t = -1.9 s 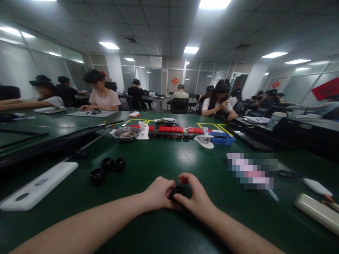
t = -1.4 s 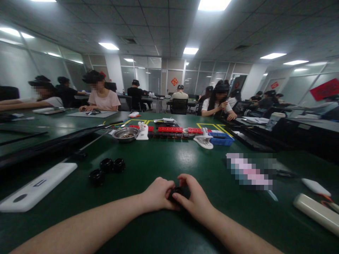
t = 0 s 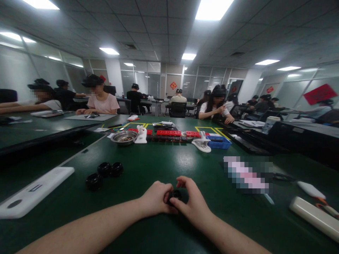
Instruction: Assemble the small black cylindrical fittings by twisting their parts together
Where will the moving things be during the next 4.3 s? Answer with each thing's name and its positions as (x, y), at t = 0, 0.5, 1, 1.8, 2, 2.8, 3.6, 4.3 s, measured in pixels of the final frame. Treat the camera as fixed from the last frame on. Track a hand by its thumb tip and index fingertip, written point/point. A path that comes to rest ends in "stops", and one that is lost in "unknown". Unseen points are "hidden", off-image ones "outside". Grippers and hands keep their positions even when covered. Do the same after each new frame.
right hand: (176, 198)/(177, 180) (175, 198)/(176, 180) (175, 196)/(175, 183) (177, 193)/(178, 179) (180, 191)/(175, 178) (179, 198)/(175, 186) stops

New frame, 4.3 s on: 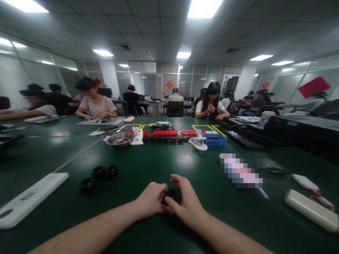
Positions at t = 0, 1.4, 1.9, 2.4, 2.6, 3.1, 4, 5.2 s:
right hand: (172, 198)/(170, 177) (170, 196)/(170, 188) (171, 198)/(167, 189) (172, 196)/(167, 187) (170, 196)/(169, 182) (171, 197)/(170, 183) (168, 199)/(169, 185) (172, 198)/(169, 180)

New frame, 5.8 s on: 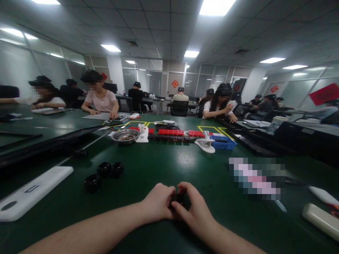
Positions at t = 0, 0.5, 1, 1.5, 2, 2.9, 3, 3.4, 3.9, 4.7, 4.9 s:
right hand: (178, 202)/(177, 190) (180, 206)/(175, 194) (185, 207)/(176, 187) (184, 203)/(179, 185) (182, 202)/(180, 183) (182, 203)/(183, 182) (177, 203)/(180, 188) (178, 201)/(179, 188) (179, 204)/(178, 184) (179, 201)/(180, 182) (179, 206)/(175, 190)

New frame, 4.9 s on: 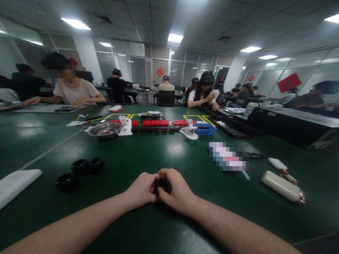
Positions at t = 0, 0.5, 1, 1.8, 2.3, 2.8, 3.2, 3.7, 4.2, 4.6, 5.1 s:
right hand: (162, 189)/(157, 176) (164, 189)/(158, 178) (165, 189)/(158, 177) (161, 187)/(160, 176) (162, 188)/(160, 176) (162, 188)/(159, 177) (162, 185)/(162, 174) (161, 188)/(162, 169) (161, 188)/(161, 173) stops

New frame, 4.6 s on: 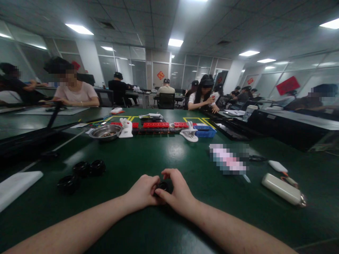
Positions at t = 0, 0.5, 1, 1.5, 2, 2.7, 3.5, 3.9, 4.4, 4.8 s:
small black cylindrical fitting: (163, 188) (162, 188) (162, 189) (162, 189) (160, 186) (103, 181) (95, 180) (95, 180) (94, 177) (93, 177)
small black cylindrical fitting: (69, 184) (69, 184) (69, 184) (69, 184) (69, 184) (69, 184) (69, 184) (69, 184) (66, 184) (80, 176)
small black cylindrical fitting: (82, 169) (82, 169) (82, 169) (82, 169) (82, 169) (82, 169) (82, 169) (82, 169) (82, 169) (89, 164)
left hand: (163, 199)/(156, 193) (163, 199)/(158, 192) (163, 200)/(159, 192) (163, 200)/(158, 192) (165, 199)/(156, 191) (110, 188)/(95, 193) (12, 180)/(39, 177) (44, 169)/(67, 166) (48, 166)/(76, 161) (77, 158)/(91, 157)
right hand: (161, 190)/(162, 175) (162, 190)/(161, 173) (166, 192)/(159, 176) (165, 190)/(161, 174) (168, 181)/(166, 167) (169, 182)/(165, 171) (117, 220)/(121, 213) (86, 192)/(95, 190) (102, 163)/(109, 157) (102, 157)/(105, 152)

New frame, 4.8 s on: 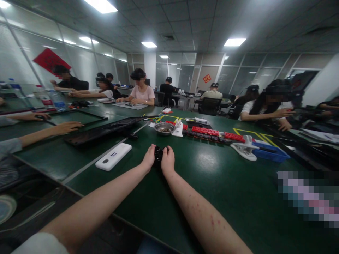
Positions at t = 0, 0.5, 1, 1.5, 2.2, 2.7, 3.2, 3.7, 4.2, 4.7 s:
small black cylindrical fitting: (158, 161) (204, 161) (221, 162) stops
small black cylindrical fitting: (156, 157) (201, 159) (213, 161) stops
small black cylindrical fitting: (157, 150) (200, 153) (206, 153) (207, 154) (195, 176) (217, 206) (218, 200) stops
small black cylindrical fitting: (161, 152) (206, 154) (220, 155) stops
left hand: (152, 144)/(157, 145) (195, 145)/(198, 148) (199, 147)/(199, 144) (205, 158)/(205, 151) (200, 188)/(195, 176) (215, 217)/(213, 207) (216, 215)/(213, 197) (218, 220)/(212, 198) (219, 220)/(211, 199) (218, 217)/(212, 198)
right hand: (167, 148)/(167, 144) (206, 151)/(207, 149) (226, 154)/(227, 151) (231, 155)/(229, 154) (228, 165)/(227, 157) (224, 215)/(211, 191) (228, 211)/(219, 186) (225, 199)/(222, 185) (221, 202)/(221, 185) (223, 207)/(217, 188)

